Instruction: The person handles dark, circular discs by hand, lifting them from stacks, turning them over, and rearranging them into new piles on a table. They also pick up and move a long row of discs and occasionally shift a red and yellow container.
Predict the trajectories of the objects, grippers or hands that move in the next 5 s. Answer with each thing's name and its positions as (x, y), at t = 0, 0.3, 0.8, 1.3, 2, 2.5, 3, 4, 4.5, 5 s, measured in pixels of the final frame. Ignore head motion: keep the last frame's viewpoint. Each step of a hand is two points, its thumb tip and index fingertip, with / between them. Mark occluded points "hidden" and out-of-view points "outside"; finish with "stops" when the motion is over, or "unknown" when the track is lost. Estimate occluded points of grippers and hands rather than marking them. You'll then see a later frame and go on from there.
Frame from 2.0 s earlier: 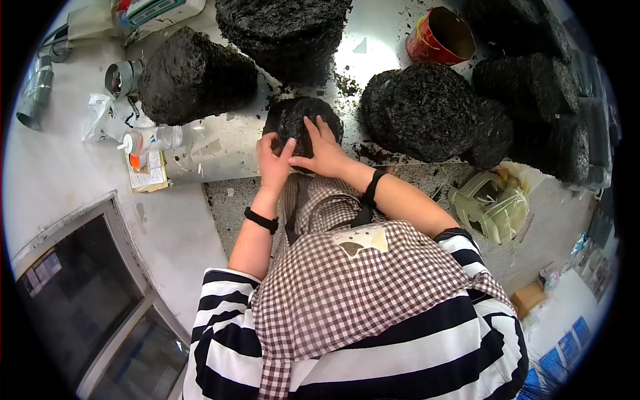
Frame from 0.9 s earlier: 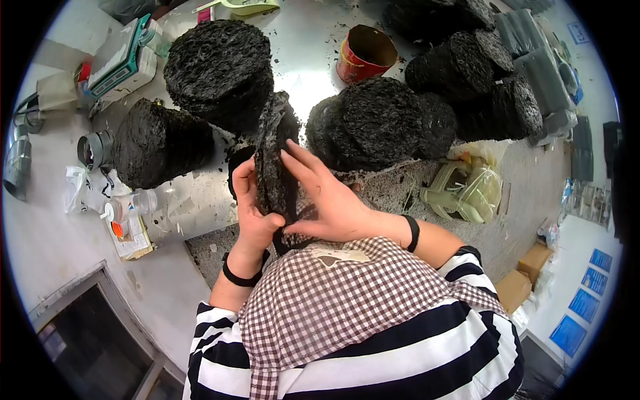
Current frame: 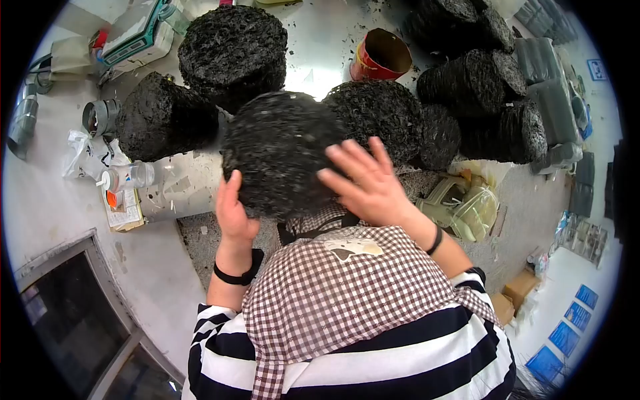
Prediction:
long stack of dark discs: (372, 120) (372, 120) (372, 120) (372, 120) (372, 120) (372, 120) (372, 120) (372, 120) (359, 134) (316, 166)
dark seaweed disc: (284, 155) (377, 119) (358, 131) (358, 131) (358, 131) hidden hidden hidden hidden hidden
dark seaweed disc: hidden (258, 163) (261, 167) (225, 163) (250, 165) (373, 126) (373, 130) hidden hidden hidden
dark seaweed disc: hidden hidden hidden hidden hidden (252, 176) (277, 163) (373, 122) hidden hidden
dark seaweed disc: hidden hidden hidden hidden hidden hidden hidden (271, 107) (361, 126) hidden
left hand: (234, 172)/(245, 153) (246, 160)/(242, 153) (250, 178)/(235, 178) (227, 198)/(216, 168) (239, 209)/(228, 176) (230, 222)/(216, 188) (253, 226)/(254, 147) (282, 186)/(265, 150) (381, 159)/(382, 120) (268, 171)/(258, 158)
right hand: (345, 198)/(326, 168) (408, 138)/(418, 120) (298, 200)/(292, 178) (240, 217)/(234, 149) (348, 172)/(376, 115) (413, 132)/(415, 112) (289, 223)/(285, 150) (423, 135)/(427, 117) (395, 156)/(386, 156) (376, 145)/(359, 144)

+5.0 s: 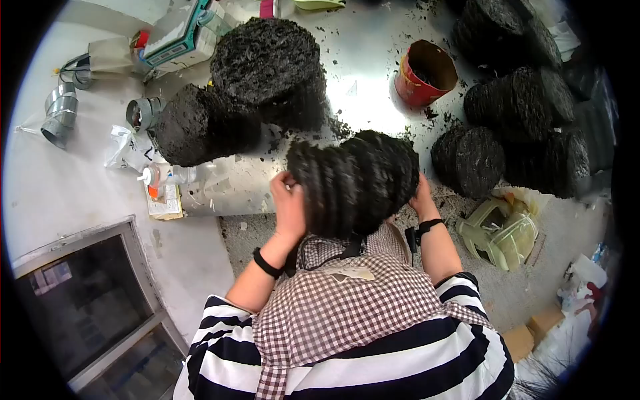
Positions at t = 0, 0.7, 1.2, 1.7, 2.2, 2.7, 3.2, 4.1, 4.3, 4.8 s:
long stack of dark discs: (352, 183) (328, 186) (334, 190) (334, 185) (327, 184) (344, 177) (380, 148) (427, 87) stops
thick stack of dark discs: (268, 68) (268, 68) (268, 68) (268, 68) (268, 68) (268, 68) (268, 68) (268, 68) (269, 72) (312, 94)
left hand: (300, 189)/(292, 175) (275, 187)/(283, 181) (270, 189)/(273, 177) (273, 188)/(278, 176) (260, 185)/(269, 173) (268, 189)/(279, 176) (316, 155)/(335, 153) (242, 130)/(249, 126) (237, 101)/(252, 93) (241, 118)/(251, 112)
right hand: (416, 165)/(399, 163) (378, 164)/(369, 165) (390, 171)/(380, 172) (392, 175)/(383, 173) (398, 178)/(390, 170) (418, 170)/(411, 160) (417, 195)/(435, 134) (288, 58)/(315, 19) (283, 63)/(287, 58) (343, 115)/(349, 86)

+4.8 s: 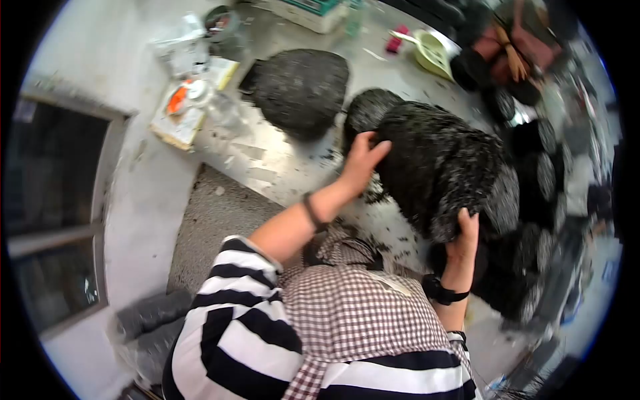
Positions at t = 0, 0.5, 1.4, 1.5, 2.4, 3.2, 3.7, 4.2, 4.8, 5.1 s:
red and yellow container: (478, 168) (478, 168) (478, 168) (478, 168) (478, 168) (478, 168) (478, 168) (478, 168) (488, 164) (472, 143)
thick stack of dark discs: (438, 168) (340, 205) (330, 204) stops
dark seaweed disc: hidden hidden (357, 189) (339, 191) (413, 212) (395, 206) stops
left hand: (385, 141)/(378, 134) (302, 210)/(302, 200) (304, 187)/(299, 186) (307, 181)/(307, 179) (318, 202)/(311, 170) (320, 201)/(317, 171) (321, 201)/(316, 173) (322, 198)/(316, 169) (322, 197)/(311, 176) (325, 195)/(311, 177)
right hand: (464, 209)/(465, 186) (363, 232)/(379, 205) (364, 229)/(365, 207) (339, 227)/(339, 205) (424, 231)/(427, 225) (397, 210)/(398, 208) (413, 211)/(411, 211) (542, 189)/(540, 188) (504, 187)/(502, 180) (497, 167)/(490, 160)

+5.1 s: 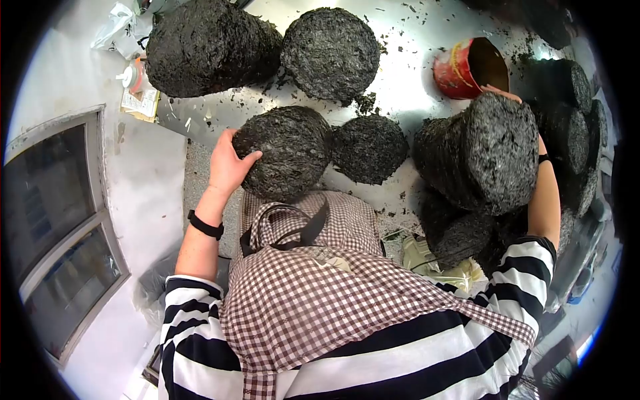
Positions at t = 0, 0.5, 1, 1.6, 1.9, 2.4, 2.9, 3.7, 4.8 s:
red and yellow container: (470, 68) (447, 81) stops
dark seaweed disc: (283, 152) (274, 154) (390, 154) hidden hidden hidden hidden hidden hidden
dark seaweed disc: hidden hidden (287, 154) (375, 148) (380, 157) hidden hidden hidden hidden
dark seaweed disc: hidden hidden hidden (283, 158) (289, 162) (372, 161) hidden hidden hidden
dark seaweed disc: hidden hidden hidden hidden hidden (282, 164) (366, 160) hidden hidden
dark seaweed disc: hidden hidden hidden hidden hidden hidden (275, 166) (366, 158) hidden
left hand: (257, 153)/(238, 134) (244, 143)/(233, 122) (266, 163)/(245, 127) (262, 147)/(245, 113) (262, 157)/(250, 132) (244, 140)/(248, 134) (260, 151)/(249, 137) (255, 148)/(261, 141) (269, 150)/(253, 130)
right hand: (508, 107)/(498, 95) (459, 257)/(481, 210) (408, 184)/(412, 172) (376, 184)/(383, 177) (302, 206)/(321, 167) (297, 191)/(299, 164) (287, 206)/(288, 171) (301, 196)/(294, 172) (291, 197)/(295, 168)

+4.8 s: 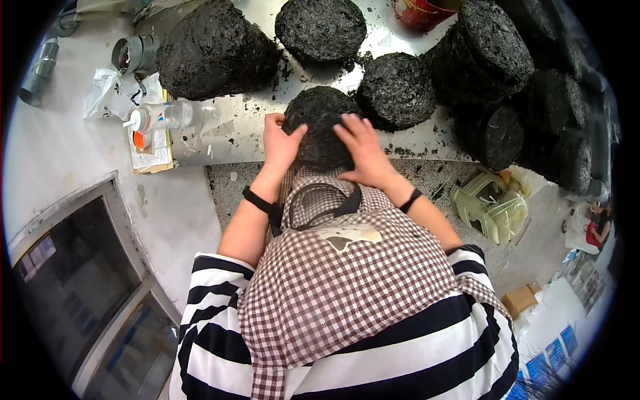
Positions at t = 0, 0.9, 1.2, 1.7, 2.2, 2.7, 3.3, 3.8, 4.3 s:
dark seaweed disc: hidden (331, 127) (387, 88) (399, 90) hidden hidden hidden hidden hidden
dark seaweed disc: hidden hidden hidden (325, 129) (396, 89) (408, 80) hidden hidden hidden
dark seaweed disc: hidden hidden hidden hidden (328, 133) (374, 97) (398, 91) hidden hidden
dark seaweed disc: hidden hidden hidden hidden hidden (323, 130) (315, 121) (396, 92) hidden
dark seaweed disc: hidden hidden hidden hidden hidden hidden hidden (318, 133) (309, 124)
left hand: (304, 126)/(281, 115) (315, 125)/(308, 119) (308, 139)/(281, 126) (299, 127)/(290, 121) (286, 127)/(295, 121) (297, 124)/(281, 116) (276, 124)/(275, 120) (282, 131)/(280, 120) (277, 122)/(276, 124)
right hand: (344, 160)/(338, 127) (337, 165)/(333, 128) (393, 114)/(401, 104) (337, 172)/(335, 132) (411, 111)/(420, 99) (393, 119)/(400, 113) (333, 148)/(331, 123) (351, 169)/(327, 150) (377, 148)/(390, 99)

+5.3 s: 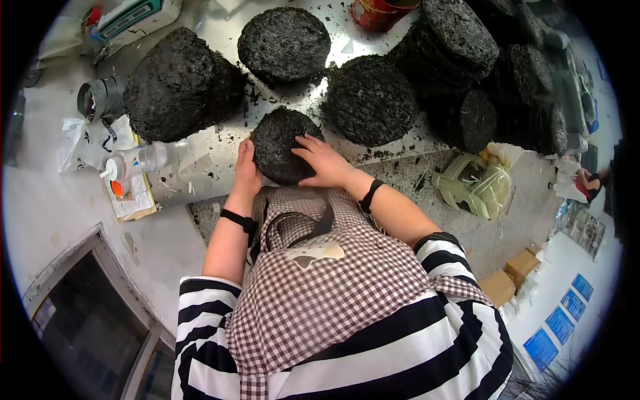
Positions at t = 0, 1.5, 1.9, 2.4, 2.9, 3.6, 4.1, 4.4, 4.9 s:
dark seaweed disc: hidden (284, 144) (273, 142) (258, 149) (365, 109) hidden hidden hidden hidden
dark seaweed disc: hidden hidden hidden hidden (244, 151) (259, 144) (375, 109) (389, 113) hidden
dark seaweed disc: hidden hidden hidden hidden hidden hidden (270, 161) (281, 156) (380, 107)
left hand: (248, 140)/(258, 136) (276, 157)/(247, 146) (266, 159)/(260, 138) (232, 167)/(252, 151) (238, 164)/(208, 165) (251, 167)/(249, 143) (229, 181)/(251, 158) (248, 190)/(263, 156) (332, 191)/(307, 139)
right hand: (304, 178)/(294, 150) (323, 178)/(318, 161) (284, 188)/(280, 145) (392, 134)/(428, 102) (410, 118)/(435, 95) (267, 186)/(262, 143) (425, 122)/(437, 107) (294, 219)/(292, 154) (423, 116)/(413, 111)

